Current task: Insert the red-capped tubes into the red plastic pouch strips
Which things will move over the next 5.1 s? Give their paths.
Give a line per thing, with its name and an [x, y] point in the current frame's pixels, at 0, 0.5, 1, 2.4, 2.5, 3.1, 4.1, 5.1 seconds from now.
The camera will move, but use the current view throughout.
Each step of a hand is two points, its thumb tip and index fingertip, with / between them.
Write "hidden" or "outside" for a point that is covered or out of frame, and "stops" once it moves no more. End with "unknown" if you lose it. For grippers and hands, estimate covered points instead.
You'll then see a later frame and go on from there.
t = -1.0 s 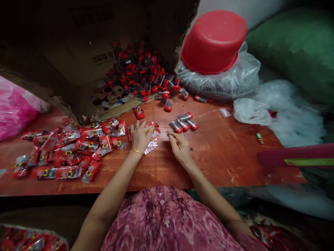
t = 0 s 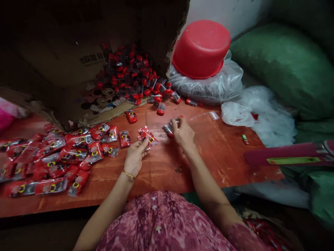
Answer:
red-capped clear tube: [178, 121] [178, 118] [169, 147] [169, 152] [170, 153] [162, 159] [158, 155] [156, 152]
red printed plastic pouch: [149, 138] [150, 140] [146, 142] [146, 146] [146, 146] [149, 149] [151, 148] [150, 146]
left hand: [151, 139]/[148, 143] [151, 140]/[149, 143] [143, 140]/[144, 140] [145, 143]/[144, 146] [145, 143]/[145, 146] [149, 145]/[150, 147] [147, 145]/[148, 145] [157, 152]/[156, 152]
right hand: [169, 121]/[172, 123] [181, 121]/[182, 120] [180, 150]/[171, 145] [169, 156]/[173, 152] [171, 156]/[172, 152] [167, 159]/[163, 158] [163, 158]/[160, 155] [162, 156]/[160, 153]

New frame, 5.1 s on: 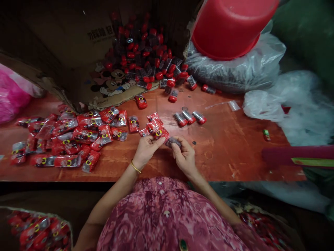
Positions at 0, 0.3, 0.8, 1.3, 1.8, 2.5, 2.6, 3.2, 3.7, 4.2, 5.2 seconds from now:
red-capped clear tube: [167, 139] [167, 137] [165, 140] [161, 136] [153, 135] [85, 117] hidden hidden hidden hidden hidden
red-capped clear tube: [180, 119] [180, 119] [180, 119] [180, 119] [180, 119] [180, 119] [180, 119] [180, 125] [183, 125] [183, 125] [184, 129]
red printed plastic pouch: [160, 132] [161, 131] [157, 133] [158, 129] [148, 130] [82, 117] hidden hidden hidden hidden hidden
left hand: [167, 139]/[166, 139] [165, 137]/[167, 138] [163, 135]/[166, 135] [160, 133]/[162, 141] [158, 130]/[159, 136] [80, 115]/[93, 114] [69, 112]/[78, 108] [157, 122]/[156, 118] [159, 122]/[160, 118] [165, 130]/[164, 135] [155, 126]/[154, 129]
right hand: [172, 144]/[170, 140] [172, 142]/[169, 139] [165, 148]/[165, 141] [166, 140]/[162, 139] [162, 143]/[161, 138] [166, 132]/[165, 137] [175, 127]/[175, 126] [183, 130]/[179, 127] [168, 127]/[165, 124] [170, 128]/[169, 138] [184, 134]/[183, 127]

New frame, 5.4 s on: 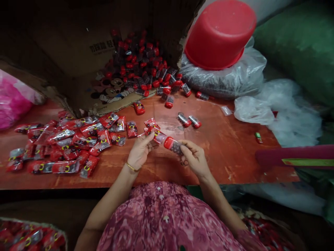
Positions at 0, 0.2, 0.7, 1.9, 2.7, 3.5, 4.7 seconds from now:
red-capped clear tube: [173, 146] [170, 145] [161, 136] hidden hidden hidden hidden
red-capped clear tube: [184, 119] [184, 119] [184, 119] [183, 122] [180, 129] [180, 129] [180, 142]
red printed plastic pouch: hidden hidden hidden hidden [159, 127] [157, 127] [160, 134]
left hand: [156, 133]/[155, 135] [160, 135]/[159, 137] [164, 137]/[161, 137] [134, 115]/[136, 116] [157, 126]/[159, 124] [164, 131]/[161, 136] [158, 130]/[158, 136]
right hand: [180, 145]/[174, 144] [176, 147]/[170, 145] [167, 142]/[162, 138] [180, 129]/[173, 124] [164, 132]/[162, 129] [163, 133]/[164, 141] [182, 145]/[179, 137]

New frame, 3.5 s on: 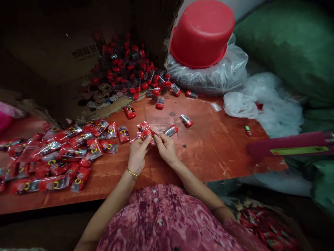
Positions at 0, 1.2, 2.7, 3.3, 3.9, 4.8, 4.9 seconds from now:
red-capped clear tube: [171, 131] [172, 145] [136, 142] [111, 132] hidden hidden hidden
red-capped clear tube: [186, 121] [186, 121] [186, 121] [183, 120] [179, 127] stops
red printed plastic pouch: [148, 131] [151, 138] [133, 141] [110, 131] hidden hidden hidden
red printed plastic pouch: hidden hidden hidden hidden [142, 127] [151, 127] [152, 126]
left hand: [154, 135]/[152, 140] [148, 135]/[149, 140] [143, 139]/[143, 142] [108, 135]/[114, 129] [134, 133]/[134, 129] [153, 128]/[152, 130] [153, 127]/[153, 133]
right hand: [154, 136]/[156, 145] [174, 148]/[171, 140] [140, 147]/[147, 144] [183, 123]/[183, 117] [145, 130]/[144, 125] [156, 131]/[154, 131] [157, 131]/[156, 128]

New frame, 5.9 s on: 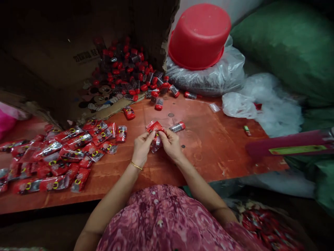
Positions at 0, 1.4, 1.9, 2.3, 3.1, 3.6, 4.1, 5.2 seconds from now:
red-capped clear tube: [177, 128] [177, 151] [166, 145] [153, 140] hidden hidden [119, 153] [119, 153]
red-capped clear tube: hidden hidden hidden hidden [149, 94] [168, 114] [180, 128] [180, 128]
red printed plastic pouch: [156, 128] [157, 138] [154, 137] [147, 135] hidden hidden [119, 153] [119, 153]
red printed plastic pouch: hidden hidden hidden hidden [151, 139] [151, 139] [156, 136] [155, 134]
left hand: [157, 132]/[156, 139] [156, 135]/[156, 142] [160, 139]/[157, 138] [154, 139]/[153, 138] [123, 150]/[122, 153] [139, 141]/[139, 140] [158, 137]/[157, 137] [161, 138]/[159, 144]
right hand: [159, 132]/[158, 139] [179, 153]/[179, 152] [168, 147]/[166, 145] [156, 145]/[156, 142] [144, 99]/[148, 89] [167, 113]/[168, 114] [180, 126]/[180, 122] [162, 138]/[160, 141]

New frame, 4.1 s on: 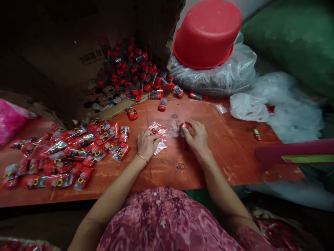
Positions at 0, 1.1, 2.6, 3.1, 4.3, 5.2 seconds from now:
red-capped clear tube: [183, 130] [183, 130] [176, 153] [165, 142] [141, 135] hidden
red printed plastic pouch: [158, 137] [157, 135] [159, 141] [156, 134] [142, 135] hidden
filled red pouch: [131, 113] [131, 113] [131, 113] [131, 113] [131, 113] [123, 139]
left hand: [161, 138]/[159, 139] [163, 140]/[161, 146] [159, 138]/[160, 139] [165, 140]/[162, 139] [148, 139]/[153, 138] [71, 143]/[41, 129]
right hand: [183, 127]/[184, 124] [163, 140]/[162, 143] [174, 157]/[174, 157] [165, 145]/[165, 147] [145, 145]/[155, 145] [108, 121]/[111, 112]

